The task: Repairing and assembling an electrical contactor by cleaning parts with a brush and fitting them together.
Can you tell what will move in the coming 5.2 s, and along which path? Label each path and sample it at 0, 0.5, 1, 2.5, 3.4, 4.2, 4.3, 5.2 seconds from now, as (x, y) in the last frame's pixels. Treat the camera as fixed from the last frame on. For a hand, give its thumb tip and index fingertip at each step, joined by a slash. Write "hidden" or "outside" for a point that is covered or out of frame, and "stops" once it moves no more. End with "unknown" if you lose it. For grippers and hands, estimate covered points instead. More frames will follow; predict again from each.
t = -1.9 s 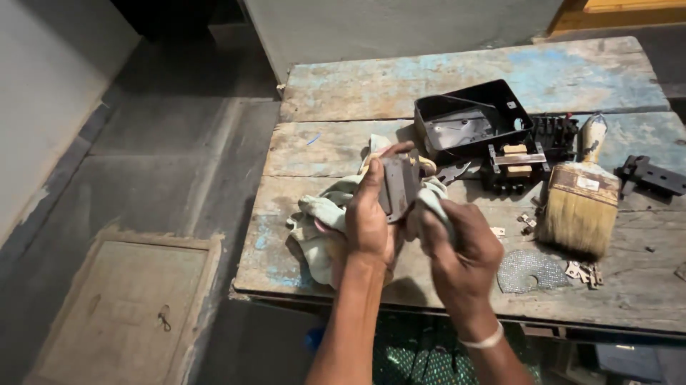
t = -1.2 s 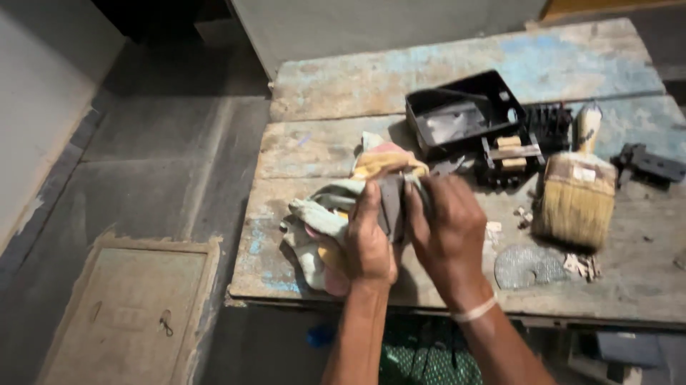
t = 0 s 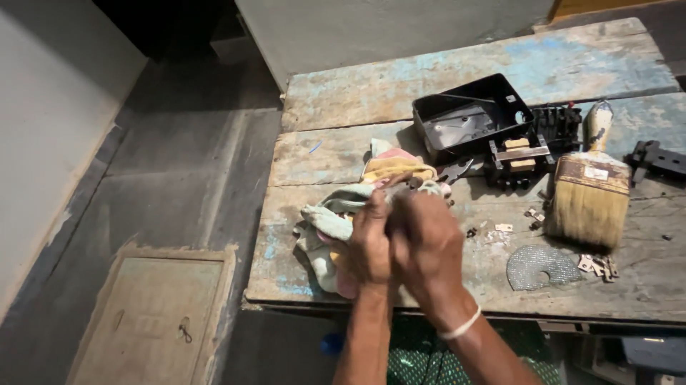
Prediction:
dark gray contactor plate: (393, 197) (396, 204) (398, 203) (386, 209) (378, 212) (401, 220) stops
pale green and pink cloth: (352, 211) (346, 212) (348, 208) (369, 226) (339, 224) (358, 210) (355, 210) (355, 204)
left hand: (372, 197)/(399, 198) (333, 205)/(354, 178) (339, 189)/(400, 164) (342, 187)/(378, 170) (339, 190)/(373, 172) (385, 187)/(409, 196) (388, 190)/(407, 199) (385, 194)/(393, 215)
right hand: (398, 211)/(398, 209) (387, 238)/(391, 230) (394, 242)/(397, 233) (443, 210)/(441, 200) (405, 224)/(399, 199) (415, 198)/(410, 187) (419, 189)/(415, 183) (471, 179)/(459, 184)

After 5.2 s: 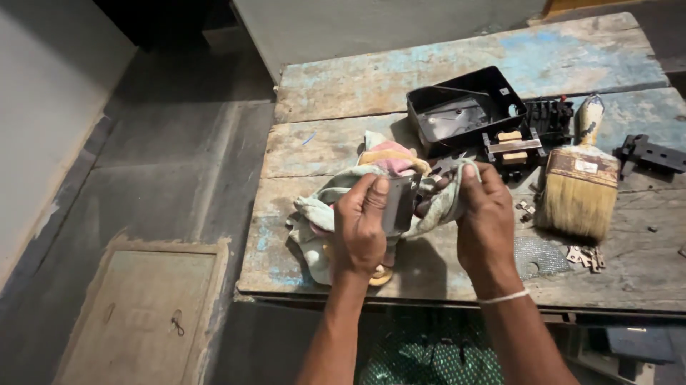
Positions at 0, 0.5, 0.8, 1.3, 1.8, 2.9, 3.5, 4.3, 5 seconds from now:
dark gray contactor plate: (398, 205) (414, 198) (421, 192) (396, 204) (368, 218) (373, 240) (376, 225) (375, 217) (367, 236)
pale green and pink cloth: (352, 190) (353, 190) (356, 193) (357, 186) (362, 178) (354, 192) (356, 189) stops
left hand: (382, 178)/(390, 200) (367, 184)/(391, 172) (387, 214)/(387, 174) (363, 182)/(375, 164) (316, 194)/(372, 173) (330, 204)/(407, 189) (319, 197)/(391, 176) (328, 205)/(391, 185) (326, 206)/(383, 181)
right hand: (468, 165)/(456, 170) (452, 180)/(445, 173) (458, 179)/(455, 177) (391, 245)/(383, 226) (419, 199)/(427, 184) (387, 245)/(371, 221) (418, 231)/(403, 206) (384, 255)/(386, 214) (398, 214)/(412, 177)

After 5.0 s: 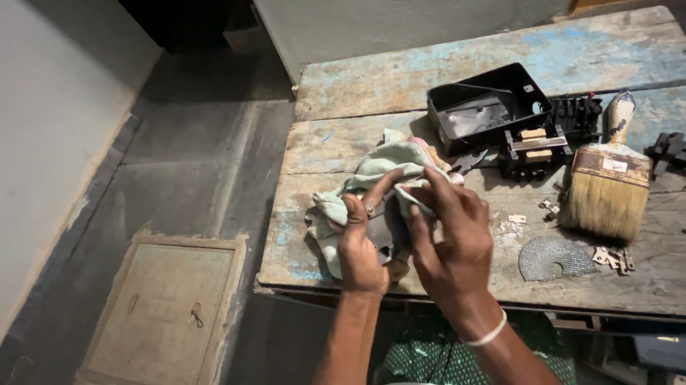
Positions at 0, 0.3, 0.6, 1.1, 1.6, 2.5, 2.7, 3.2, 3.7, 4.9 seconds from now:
dark gray contactor plate: (383, 229) (373, 221) (381, 230) (384, 236) (386, 220) (382, 213) (385, 218) (392, 225) (386, 222) (409, 235)
pale green and pink cloth: (375, 180) (380, 181) (375, 177) (374, 181) (397, 175) (391, 185) (394, 183) (387, 181) (392, 179) (370, 190)
left hand: (342, 198)/(399, 174) (333, 197)/(385, 170) (337, 195)/(404, 169) (347, 196)/(414, 171) (321, 198)/(389, 164) (339, 207)/(382, 162) (345, 210)/(381, 162) (345, 209)/(380, 167) (337, 207)/(382, 167) (379, 218)/(400, 187)
right hand: (413, 207)/(428, 169) (400, 249)/(395, 214) (406, 211)/(413, 177) (396, 232)/(400, 194) (467, 220)/(461, 206) (401, 255)/(392, 247) (419, 249)/(414, 232) (438, 228)/(438, 210) (433, 227)/(427, 210) (420, 199)/(411, 215)

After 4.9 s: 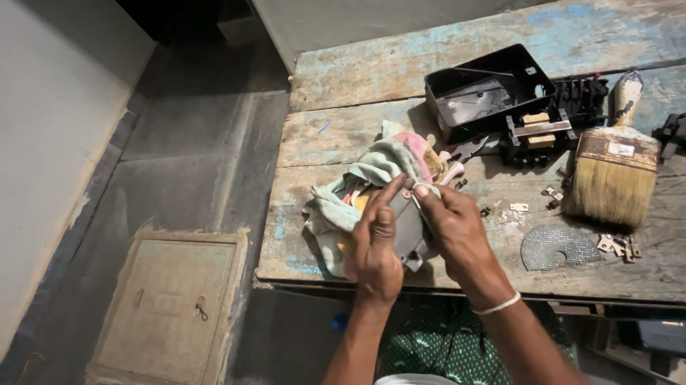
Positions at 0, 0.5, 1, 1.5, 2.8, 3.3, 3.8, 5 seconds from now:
dark gray contactor plate: (409, 227) (408, 224) (410, 224) (410, 230) (388, 211) stops
pale green and pink cloth: (370, 182) (371, 181) (375, 182) (376, 183) (390, 180) (375, 181) stops
left hand: (378, 211)/(400, 177) (379, 214)/(400, 175) (377, 203)/(401, 193) (389, 212)/(403, 201) (363, 204)/(371, 202) (378, 219)/(372, 207) (387, 208)/(394, 202) (395, 215)/(401, 209)
right hand: (421, 190)/(412, 206) (423, 190)/(412, 203) (436, 184)/(414, 196) (424, 185)/(415, 208) (482, 182)/(446, 188) (411, 209)/(404, 187) (410, 214)/(421, 213) (407, 185)/(431, 197)

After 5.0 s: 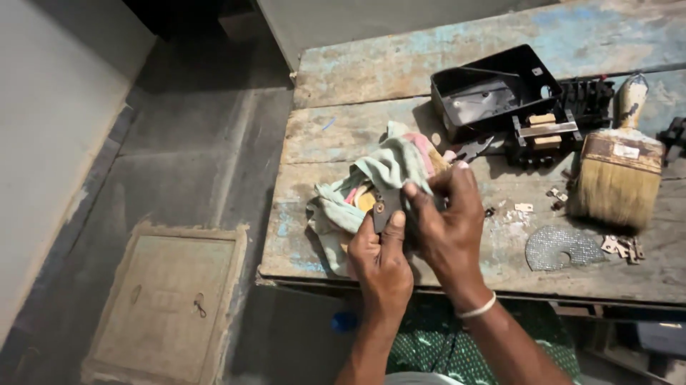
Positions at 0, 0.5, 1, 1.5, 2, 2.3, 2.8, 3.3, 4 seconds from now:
dark gray contactor plate: (391, 212) (401, 211) (395, 221) (391, 215) (350, 200) (358, 204) (364, 219) (363, 215) (363, 224)
pale green and pink cloth: (377, 182) (382, 184) (374, 182) (373, 180) (401, 193) (400, 189) (387, 184) (393, 185) (386, 188)
left hand: (398, 214)/(403, 209) (385, 212)/(398, 220) (379, 208)/(402, 211) (365, 211)/(375, 193) (312, 202)/(341, 169) (315, 203)/(342, 163) (332, 212)/(360, 180) (326, 208)/(355, 181) (330, 217)/(354, 183)
right hand: (410, 185)/(433, 197) (403, 226)/(420, 212) (393, 189)/(420, 189) (407, 171)/(425, 173) (482, 192)/(462, 193) (428, 216)/(424, 206) (399, 204)/(409, 212) (405, 225)/(412, 223) (403, 198)/(409, 207)

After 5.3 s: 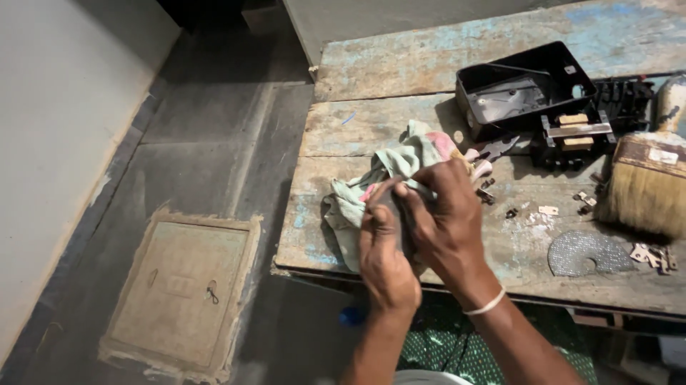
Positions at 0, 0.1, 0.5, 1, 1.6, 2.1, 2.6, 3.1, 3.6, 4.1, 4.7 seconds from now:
dark gray contactor plate: (398, 224) (392, 221) (394, 223) (406, 228) (406, 223) (418, 219) (427, 204) (395, 207) (397, 226) (398, 234) hidden
pale green and pink cloth: (386, 179) (384, 178) (379, 177) (389, 184) (384, 183) (391, 177) (393, 178) (427, 187) (388, 183) stops
left hand: (372, 211)/(397, 182) (366, 207)/(390, 180) (369, 207)/(393, 185) (387, 215)/(406, 205) (389, 209)/(409, 205) (389, 191)/(403, 187) (443, 191)/(411, 166) (349, 175)/(412, 152) (366, 185)/(419, 171) (368, 187)/(428, 170) (369, 194)/(434, 178)
right hand: (406, 191)/(422, 190) (399, 196)/(418, 196) (395, 192)/(414, 188) (414, 190)/(424, 192) (416, 167)/(430, 182) (458, 181)/(450, 194) (448, 206)/(443, 196) (471, 199)/(471, 186) (409, 203)/(414, 188) (404, 202)/(413, 196) (408, 215)/(417, 204)

